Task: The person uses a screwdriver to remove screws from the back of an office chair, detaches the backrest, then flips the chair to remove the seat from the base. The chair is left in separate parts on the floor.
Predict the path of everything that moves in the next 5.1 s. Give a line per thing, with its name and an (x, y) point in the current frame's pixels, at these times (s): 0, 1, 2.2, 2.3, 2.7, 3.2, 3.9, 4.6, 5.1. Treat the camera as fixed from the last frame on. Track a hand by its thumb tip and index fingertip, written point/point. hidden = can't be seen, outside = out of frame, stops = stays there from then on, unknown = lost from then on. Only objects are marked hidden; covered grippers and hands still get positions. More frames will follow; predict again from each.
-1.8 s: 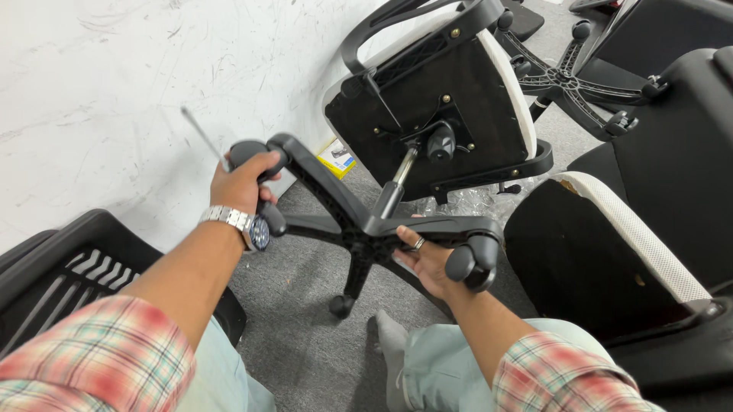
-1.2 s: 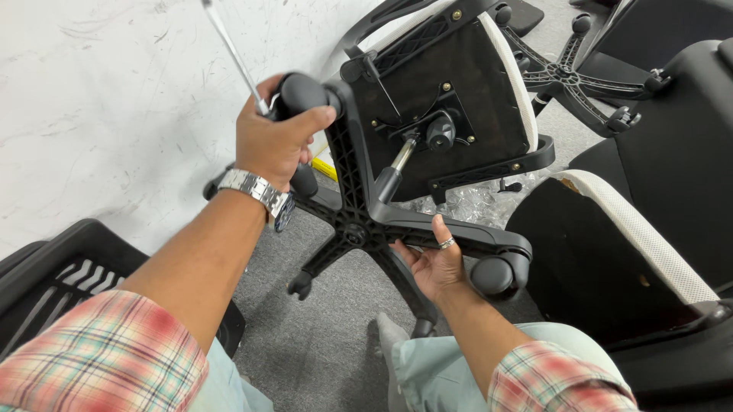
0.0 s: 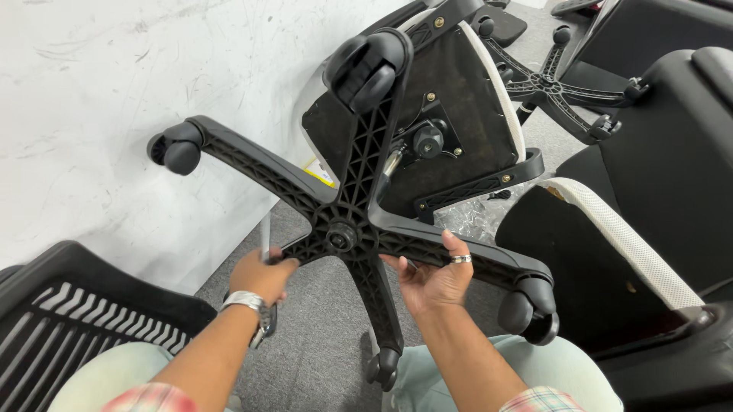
office chair seat with wheeled base: (372, 195) (360, 203) (367, 197) (372, 196) (393, 181) (398, 181) (397, 181) (380, 181) (380, 187)
black-handled screwdriver: (267, 275) (310, 276) (309, 252) (314, 249) (329, 227) (365, 305) (324, 232) (273, 242) (281, 324)
left hand: (294, 256)/(282, 261) (296, 222)/(318, 236) (298, 188)/(312, 217) (306, 183)/(319, 207) (332, 161)/(354, 187) (392, 236)/(398, 269) (363, 224)/(351, 243) (308, 203)/(313, 224) (293, 248)/(303, 275)
right hand: (449, 231)/(416, 229) (452, 228)/(417, 233) (498, 215)/(461, 204) (482, 217)/(438, 211) (402, 268)/(374, 262) (423, 261)/(384, 276) (383, 235)/(345, 254) (346, 208)/(285, 214) (365, 203)/(307, 235)

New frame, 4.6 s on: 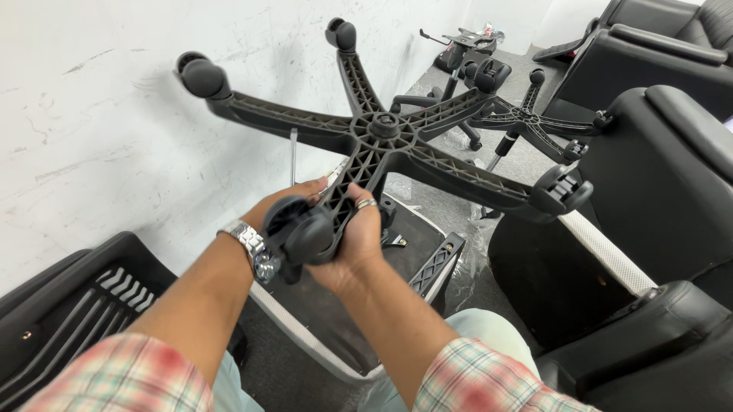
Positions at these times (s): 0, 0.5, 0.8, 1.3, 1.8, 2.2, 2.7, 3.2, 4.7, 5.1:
office chair seat with wheeled base: (373, 166) (374, 170) (372, 171) (375, 175) (364, 184) (360, 193) (347, 200) (347, 200) (348, 164) (345, 173)
black-handled screwdriver: (292, 217) (300, 279) (309, 281) (313, 262) (294, 257) (275, 265) (297, 306) (333, 303) (397, 277) (398, 269)
left hand: (319, 186)/(323, 204) (308, 220)/(317, 240) (309, 218)/(325, 242) (293, 200)/(322, 214) (243, 201)/(293, 205) (216, 204)/(275, 206) (288, 260)/(306, 272) (309, 281)/(338, 282) (310, 166)/(358, 184) (305, 173)/(354, 182)
right hand: (349, 184)/(306, 188) (363, 183)/(319, 209) (361, 184)/(346, 208) (346, 181)/(335, 201) (319, 192)/(307, 208) (295, 192)/(293, 224) (322, 236)/(319, 259) (338, 302)/(336, 297) (402, 277)/(414, 273) (404, 267)/(417, 265)

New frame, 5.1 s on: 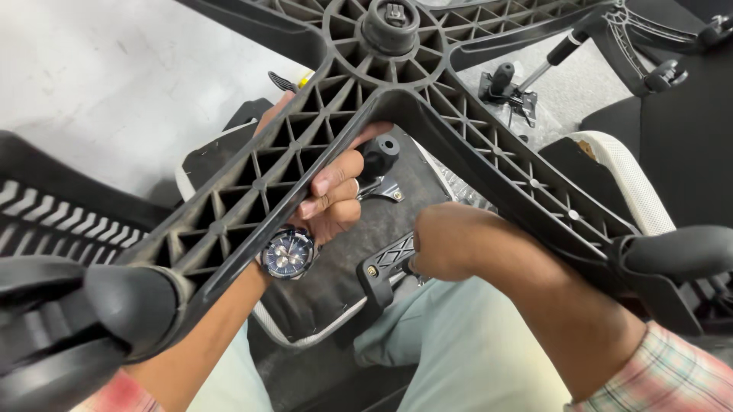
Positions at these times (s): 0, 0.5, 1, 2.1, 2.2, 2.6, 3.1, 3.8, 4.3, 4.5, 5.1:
office chair seat with wheeled base: (364, 120) (370, 125) (383, 141) (342, 174) stops
black-handled screwdriver: (410, 264) (405, 256) (396, 259) (395, 261) (394, 265) (389, 271) (384, 275) (378, 278) (379, 277) (387, 277) (389, 272)
left hand: (297, 102)/(377, 138) (294, 98)/(384, 124) (322, 146)/(366, 141) (333, 295)/(333, 273) (336, 294)/(336, 271) (339, 298)/(340, 270) stops
right hand: (420, 267)/(437, 264) (415, 255)/(422, 250) (404, 259)/(408, 251) (401, 253)/(418, 247) (398, 259)/(417, 254) (392, 266)/(402, 257) (389, 274)/(390, 262) (383, 278)/(400, 272) (390, 279)/(395, 273) (395, 278)/(394, 269) (393, 267)/(411, 273)

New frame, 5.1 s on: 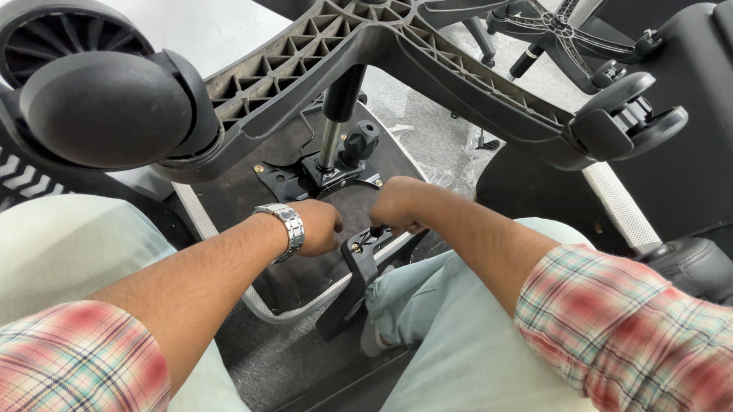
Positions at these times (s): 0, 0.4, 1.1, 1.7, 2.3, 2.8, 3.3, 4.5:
right hand: (380, 224)/(395, 229) (386, 228)/(405, 231) (377, 213)/(384, 220) (384, 218)/(395, 212) (382, 202)/(391, 212) (388, 225)/(399, 223) (380, 218)/(390, 230) (377, 215)/(383, 221)

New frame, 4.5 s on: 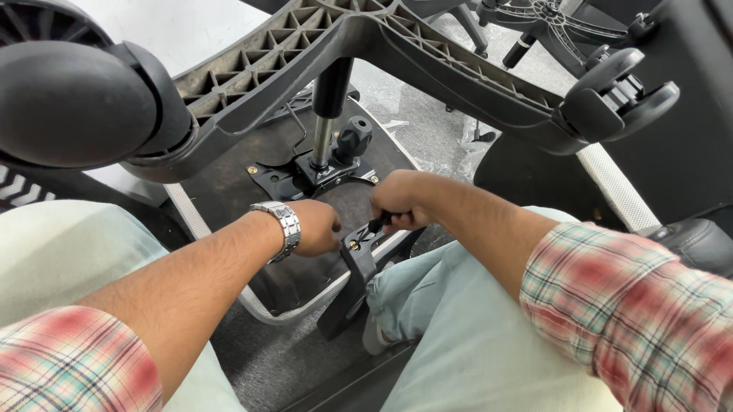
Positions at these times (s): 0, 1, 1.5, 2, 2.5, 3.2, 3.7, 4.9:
right hand: (375, 214)/(381, 221) (371, 211)/(379, 219) (386, 231)/(384, 228) (373, 218)/(381, 225) (382, 228)/(382, 225) (378, 223)/(391, 215) (374, 199)/(382, 208) (382, 217)/(392, 228)

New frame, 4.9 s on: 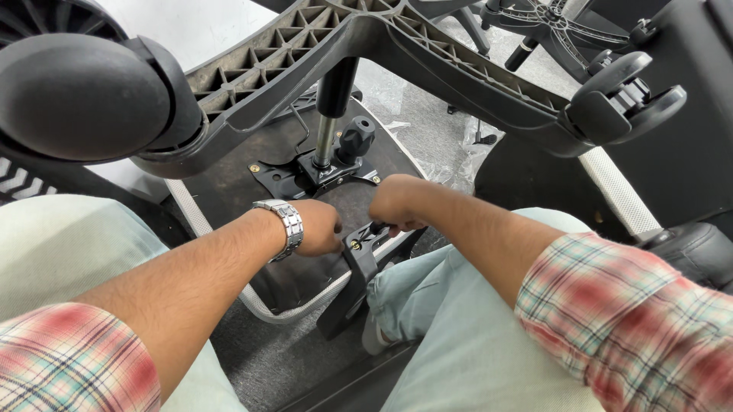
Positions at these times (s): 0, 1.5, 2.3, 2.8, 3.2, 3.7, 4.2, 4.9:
right hand: (381, 218)/(391, 229) (387, 223)/(393, 217) (386, 227)/(383, 221) (378, 220)/(394, 228) (386, 223)/(385, 218) (368, 216)/(379, 221) (391, 227)/(386, 224) (378, 219)/(394, 212)

